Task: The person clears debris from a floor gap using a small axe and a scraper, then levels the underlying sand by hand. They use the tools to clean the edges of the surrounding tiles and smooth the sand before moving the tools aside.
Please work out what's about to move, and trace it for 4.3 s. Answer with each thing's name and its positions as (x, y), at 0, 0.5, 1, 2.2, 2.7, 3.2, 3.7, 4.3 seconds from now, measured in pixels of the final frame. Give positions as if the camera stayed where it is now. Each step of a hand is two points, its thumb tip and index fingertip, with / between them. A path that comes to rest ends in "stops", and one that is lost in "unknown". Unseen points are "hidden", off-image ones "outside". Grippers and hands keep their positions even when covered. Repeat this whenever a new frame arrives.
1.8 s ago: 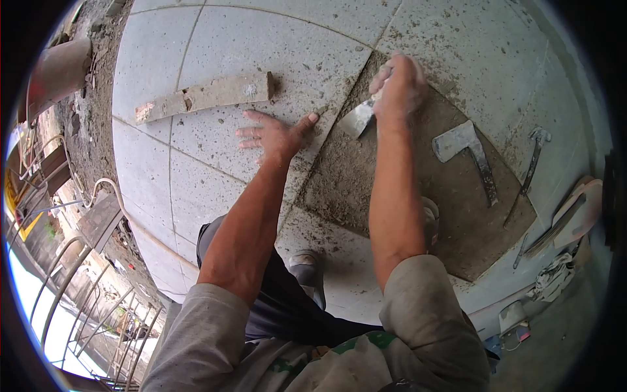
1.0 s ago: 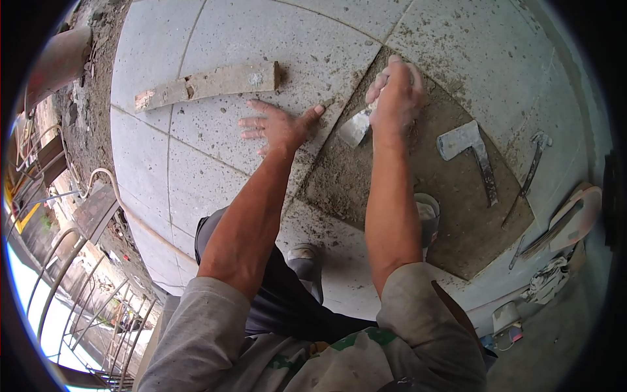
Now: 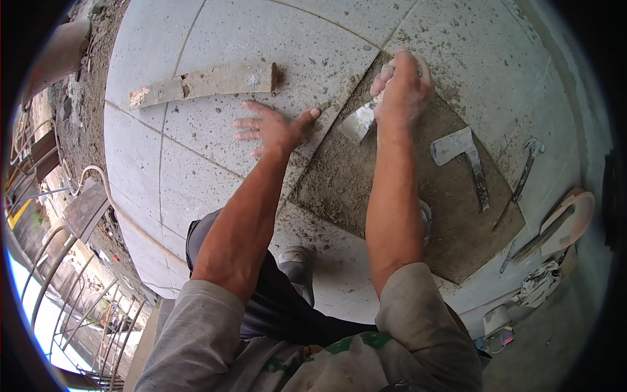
metal scraper (putty knife): (365, 115) (326, 159) (436, 179) stops
small axe: (470, 158) (470, 158) (461, 153) (332, 179) (301, 215) (290, 224) (304, 212) (298, 205)
right hand: (395, 54)/(379, 59) (336, 96)/(332, 104) (448, 149)/(455, 152) (355, 167)/(359, 153) (313, 194)/(310, 180) (304, 199)/(297, 194) (322, 190)/(309, 188) (316, 184)/(311, 180)

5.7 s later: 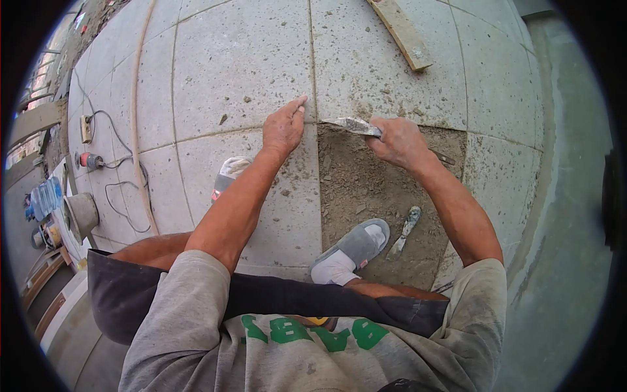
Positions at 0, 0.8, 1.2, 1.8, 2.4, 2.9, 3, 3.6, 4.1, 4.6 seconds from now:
small axe: (374, 130) (431, 187) (500, 229) (421, 186) (403, 182) (401, 180) (406, 178) (388, 177) (383, 176) (358, 164)
left hand: (301, 109)/(303, 99) (333, 117)/(323, 104) (339, 121)/(332, 109) (337, 122)/(331, 106) (339, 122)/(332, 109) (338, 120)/(331, 110) (338, 116)/(328, 109) (332, 104)/(319, 114) (328, 101)/(314, 114) (325, 98)/(313, 110)
right hand: (371, 139)/(378, 132) (439, 168)/(432, 171) (502, 202)/(495, 206) (429, 173)/(420, 175) (413, 171)/(406, 172) (399, 169)/(394, 173) (404, 168)/(399, 172) (383, 167)/(382, 175) (382, 165)/(379, 171) (357, 159)/(362, 165)

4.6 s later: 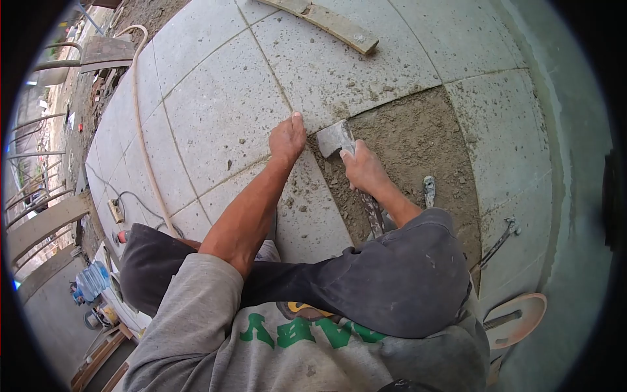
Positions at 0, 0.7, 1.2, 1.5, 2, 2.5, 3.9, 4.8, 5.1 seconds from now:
small axe: (349, 157) (344, 159) (356, 156) (350, 157) (361, 159) (455, 139) (486, 161) (466, 171) (464, 174)
left hand: (298, 113)/(297, 128) (293, 117)/(294, 129) (298, 115)/(296, 128) (299, 118)/(296, 126) (316, 126)/(303, 116) (348, 121)/(332, 103) (385, 103)/(377, 85) unknown
right hand: (344, 152)/(354, 157) (338, 150)/(349, 151) (352, 149)/(360, 156) (348, 147)/(357, 152) (357, 155)/(366, 159) (458, 122)/(454, 127) (479, 170)/(487, 169) (462, 181)/(471, 175) (461, 185)/(471, 178)

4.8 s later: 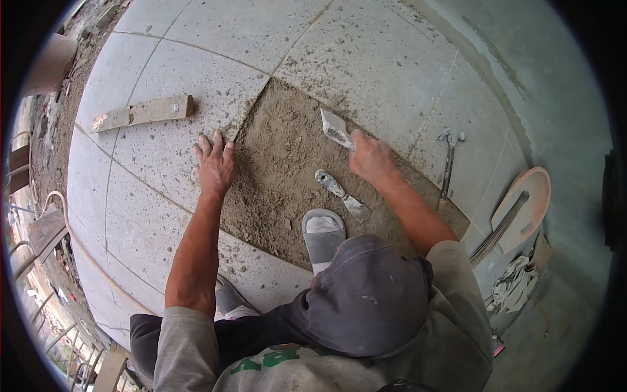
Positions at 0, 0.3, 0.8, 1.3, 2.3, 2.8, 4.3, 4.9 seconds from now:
small axe: (346, 140) (342, 148) (347, 147) (342, 151) (390, 216) (448, 201) (399, 321) (447, 385)
claw hammer: (448, 171) (448, 171) (448, 171) (448, 171) (448, 171) (448, 171) (400, 308) (448, 379)
right hand: (349, 153)/(353, 139) (347, 159)/(353, 145) (353, 161)/(359, 150) (343, 167)/(348, 157) (386, 227)/(396, 219) (439, 214)/(451, 213) (395, 340)/(396, 331) outside/(441, 391)

